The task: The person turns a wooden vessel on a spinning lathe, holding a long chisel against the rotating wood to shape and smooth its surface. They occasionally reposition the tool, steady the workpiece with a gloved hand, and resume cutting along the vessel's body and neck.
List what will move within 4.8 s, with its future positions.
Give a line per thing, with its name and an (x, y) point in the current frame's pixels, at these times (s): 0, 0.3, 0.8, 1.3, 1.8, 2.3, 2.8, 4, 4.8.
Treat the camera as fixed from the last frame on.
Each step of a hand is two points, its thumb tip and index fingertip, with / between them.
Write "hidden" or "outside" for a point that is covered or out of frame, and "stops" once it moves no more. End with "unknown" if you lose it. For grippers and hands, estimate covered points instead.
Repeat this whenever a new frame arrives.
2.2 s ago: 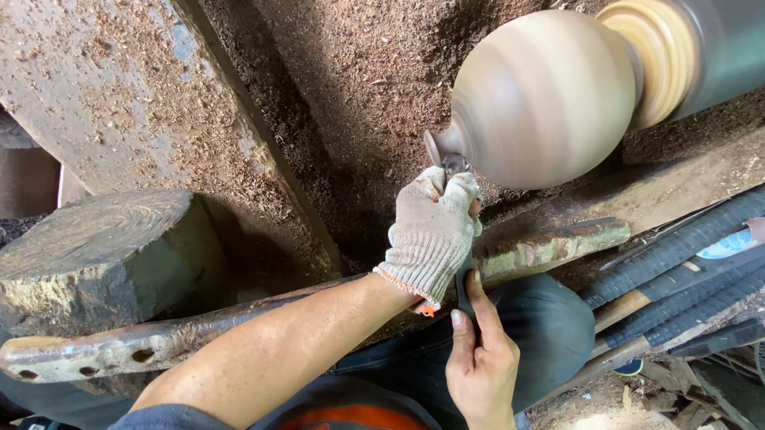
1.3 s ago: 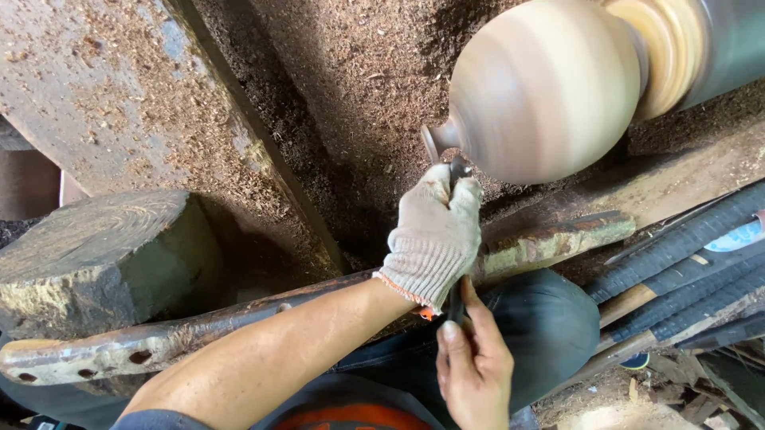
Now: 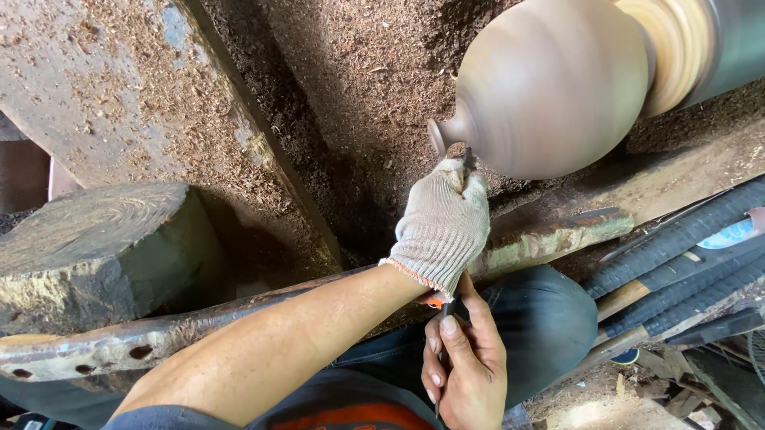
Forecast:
flat steel chisel: (452, 293) (452, 293) (467, 288) (492, 253) (483, 240) (483, 238) (485, 238) (482, 238) (492, 257)
left hand: (479, 171)/(478, 176) (482, 175)/(478, 182) (491, 180)/(486, 184) (463, 183)/(466, 178) (453, 177)/(458, 176) (451, 178)/(457, 173) (456, 175)/(462, 178) (456, 172)/(460, 176) (439, 168)/(435, 154)
right hand: (447, 319)/(456, 273) (448, 322)/(459, 273) (464, 328)/(483, 278) (508, 310)/(518, 278) (505, 296)/(512, 268) (504, 292)/(513, 265) (504, 295)/(513, 265) (501, 294)/(512, 264) (522, 327)/(532, 297)

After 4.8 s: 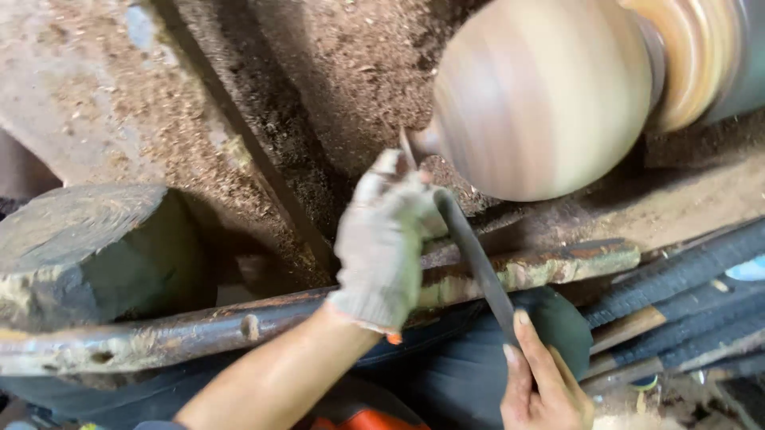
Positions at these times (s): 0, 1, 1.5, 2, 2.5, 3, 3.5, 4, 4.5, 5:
flat steel chisel: (484, 269) (500, 289) (490, 265) (484, 255) (482, 251) (485, 271) (475, 267) (468, 269) (469, 268) (460, 290)
left hand: (421, 172)/(419, 155) (418, 96)/(432, 103) (450, 190)/(462, 186) (445, 185)/(452, 183) (445, 182)/(453, 187) (446, 186)/(459, 189) (451, 188)/(459, 176) (446, 186)/(455, 175) (444, 187)/(454, 178) (451, 183)/(466, 178)
right hand: (512, 347)/(524, 316) (517, 357)/(534, 328) (511, 324)/(519, 297) (509, 313)/(517, 287) (506, 311)/(515, 285) (503, 336)/(516, 302) (481, 337)/(501, 304) (478, 338)/(499, 304) (480, 339)/(501, 306) (447, 369)/(484, 319)

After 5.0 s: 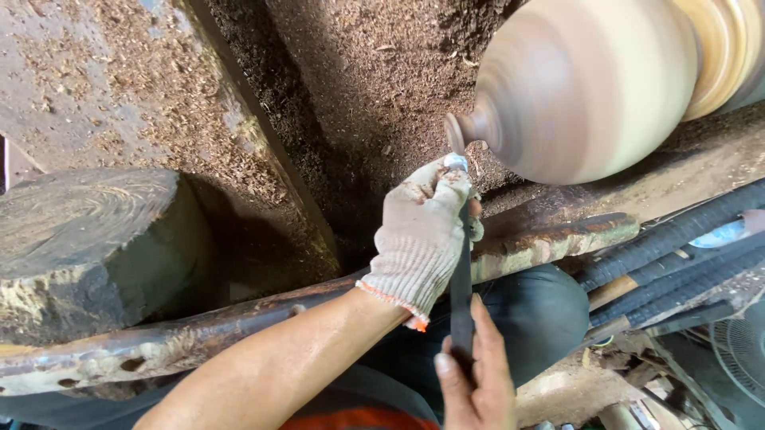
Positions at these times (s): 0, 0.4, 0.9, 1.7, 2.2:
flat steel chisel: (461, 277) (447, 295) (440, 308) (713, 393) (754, 389)
left hand: (463, 167)/(475, 163) (459, 162)/(477, 159) (457, 177)/(463, 155) (506, 198)/(528, 146) (506, 180)/(511, 183)
right hand: (443, 356)/(478, 305) (420, 355)/(467, 296) (417, 369)/(452, 302) (665, 417)/(691, 401) (699, 390)/(739, 403)

